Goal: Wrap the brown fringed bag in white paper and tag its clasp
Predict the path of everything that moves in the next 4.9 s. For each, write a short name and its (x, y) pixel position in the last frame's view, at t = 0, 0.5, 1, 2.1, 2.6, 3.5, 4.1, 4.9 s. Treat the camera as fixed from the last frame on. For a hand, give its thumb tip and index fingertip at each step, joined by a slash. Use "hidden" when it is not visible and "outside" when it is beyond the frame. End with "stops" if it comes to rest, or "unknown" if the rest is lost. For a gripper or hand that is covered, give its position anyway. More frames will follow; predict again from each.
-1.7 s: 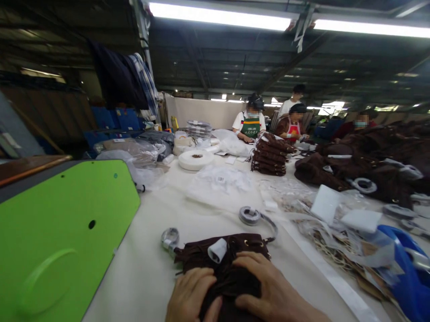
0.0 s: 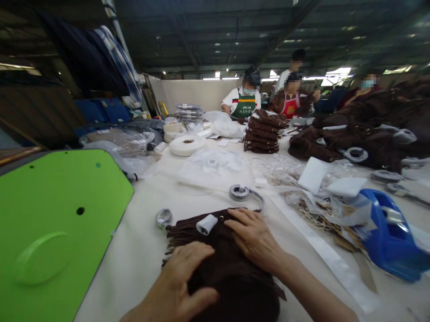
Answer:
brown fringed bag: (223, 266) (225, 270) (223, 276) (220, 242) (226, 237) (216, 242) (219, 244) (216, 241)
left hand: (206, 283)/(208, 254) (216, 291)/(225, 272) (222, 298)/(216, 295) (195, 229)/(195, 225) (198, 268)/(186, 242) (190, 265)/(183, 260) (188, 267)/(179, 260) (190, 255)/(176, 260)
right hand: (242, 229)/(231, 222) (249, 292)/(243, 266) (238, 286)/(238, 285) (249, 259)/(253, 251) (252, 250)/(252, 239) (251, 258)/(251, 247) (249, 258)/(257, 251) (246, 252)/(254, 250)

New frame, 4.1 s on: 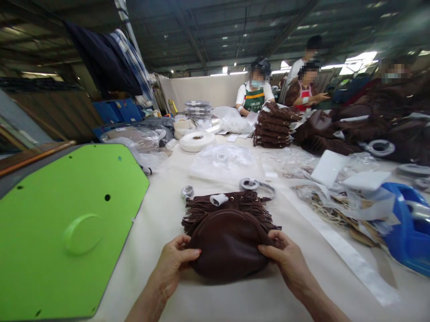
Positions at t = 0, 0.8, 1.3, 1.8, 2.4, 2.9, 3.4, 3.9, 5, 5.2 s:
brown fringed bag: (228, 234) (226, 232) (227, 231) (226, 230) (225, 225) (227, 231) (225, 230) (225, 231) (224, 231) (226, 228)
left hand: (202, 250)/(193, 244) (203, 241)/(190, 245) (203, 241)/(192, 242) (197, 242)/(187, 243) (253, 298)/(248, 250) (196, 243)/(195, 229) (197, 239)/(195, 239) (190, 248)/(185, 254) (218, 262)/(241, 257) (218, 262)/(241, 260)
right hand: (260, 245)/(268, 239) (257, 240)/(265, 239) (252, 243)/(264, 238) (253, 242)/(261, 243) (251, 241)/(261, 243) (251, 241)/(262, 242) (258, 238)/(256, 234) (265, 251)/(262, 253) (269, 253)/(270, 242) (276, 249)/(274, 240)

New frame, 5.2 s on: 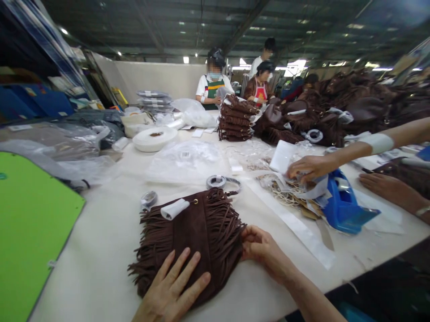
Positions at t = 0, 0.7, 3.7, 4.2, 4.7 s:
brown fringed bag: (189, 242) (189, 245) (188, 250) (192, 247) (187, 252)
left hand: (181, 289)/(208, 276) (178, 289)/(203, 277) (143, 298)/(143, 286) (140, 294)/(148, 278) (137, 310)/(147, 284)

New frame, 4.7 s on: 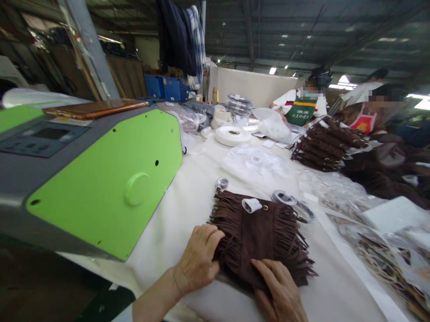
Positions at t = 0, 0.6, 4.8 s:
brown fringed bag: (257, 241) (256, 241) (273, 254)
left hand: (213, 254)/(226, 241) (206, 236)/(220, 220) (267, 273)/(278, 259)
right hand: (260, 284)/(253, 262) (263, 283)/(247, 263) outside

